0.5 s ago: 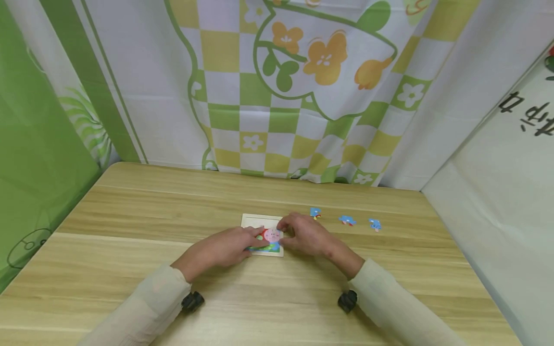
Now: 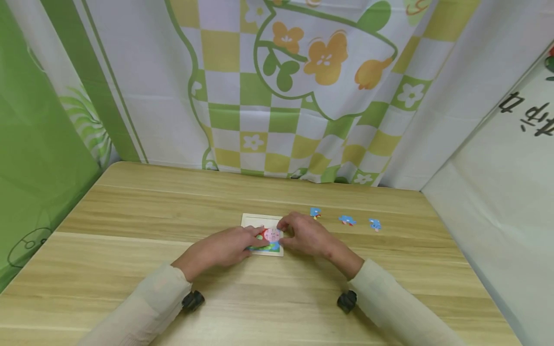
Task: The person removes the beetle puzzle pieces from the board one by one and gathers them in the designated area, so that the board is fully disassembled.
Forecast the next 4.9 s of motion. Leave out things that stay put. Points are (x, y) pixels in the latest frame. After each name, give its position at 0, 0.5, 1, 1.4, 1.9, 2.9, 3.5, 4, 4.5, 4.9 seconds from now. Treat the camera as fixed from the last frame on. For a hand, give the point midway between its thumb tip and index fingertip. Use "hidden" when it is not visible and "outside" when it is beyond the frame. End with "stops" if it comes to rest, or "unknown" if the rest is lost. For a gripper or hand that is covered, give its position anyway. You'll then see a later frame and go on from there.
pink puzzle piece: (273, 235) (273, 234) (274, 234) (283, 232) (309, 234) (353, 244) (373, 245) (378, 245) stops
right hand: (283, 235) (282, 233) (286, 229) (294, 226) (319, 229) (361, 239) (382, 237) (384, 238) (384, 239) (379, 232)

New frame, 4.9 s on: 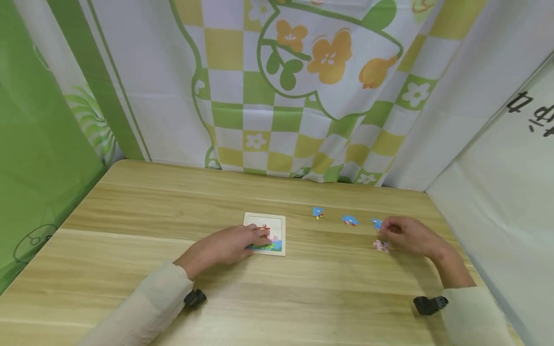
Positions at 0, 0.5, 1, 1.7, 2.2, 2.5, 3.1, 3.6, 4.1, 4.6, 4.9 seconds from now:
right hand: (382, 233) (352, 230) (310, 226) (281, 225) (274, 228) (275, 229) (274, 229) (273, 226) (273, 226) (274, 222) (280, 220)

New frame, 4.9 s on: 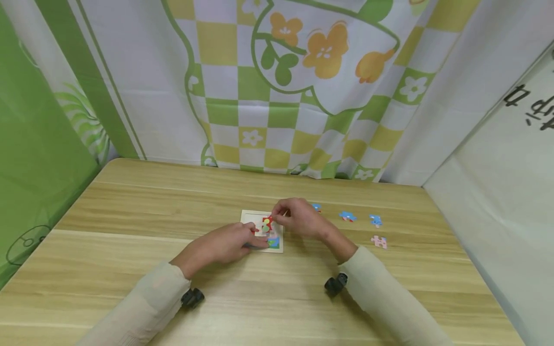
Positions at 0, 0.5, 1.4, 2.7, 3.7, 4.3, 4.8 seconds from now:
red puzzle piece with yellow and green spots: (267, 225) (287, 229) (328, 233) (348, 230) (347, 236) stops
right hand: (278, 218) (296, 222) (337, 227) (354, 228) (354, 231) (336, 224) (303, 222)

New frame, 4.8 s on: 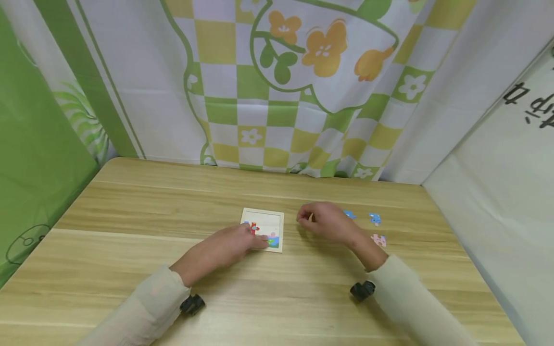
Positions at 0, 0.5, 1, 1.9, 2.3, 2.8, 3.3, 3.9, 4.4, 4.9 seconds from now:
blue and red puzzle piece: (252, 227) (252, 227) (252, 227) (252, 228) (252, 227) (252, 225) (256, 223) (283, 223) (307, 226) (314, 228)
right hand: (302, 221) (272, 222) (264, 222) (260, 222) (260, 223) (261, 220) (266, 217) (292, 217) (315, 221) (323, 224)

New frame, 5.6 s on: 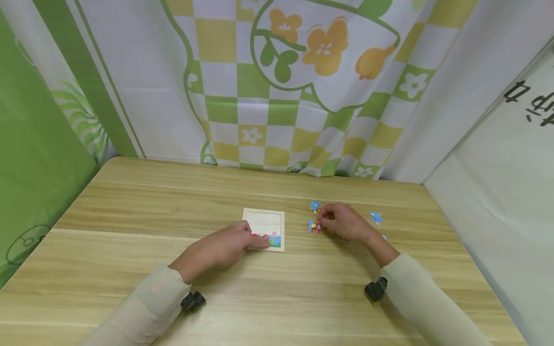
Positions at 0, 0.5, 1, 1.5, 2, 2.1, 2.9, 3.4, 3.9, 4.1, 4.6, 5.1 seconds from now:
blue and green corner puzzle piece with pink tab: (275, 240) (275, 240) (275, 240) (275, 240) (274, 240) (274, 239) (275, 239) (275, 239) (310, 242) (329, 248) (367, 256) (380, 258)
right hand: (323, 220) (322, 214) (298, 224) (282, 235) (280, 238) (280, 238) (282, 230) (283, 231) (317, 233) (336, 239) (371, 245) (384, 246)

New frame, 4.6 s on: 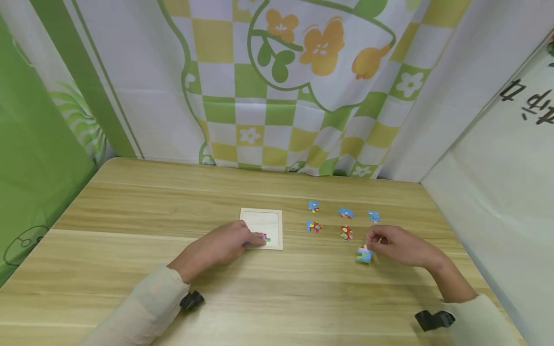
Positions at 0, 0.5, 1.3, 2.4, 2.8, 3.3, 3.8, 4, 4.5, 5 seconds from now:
blue and green corner puzzle piece with pink tab: (364, 255) (377, 256) stops
right hand: (368, 243) (382, 245) (383, 246) (366, 236) (335, 238) (298, 239) (279, 237) (277, 235) (274, 235) (272, 238)

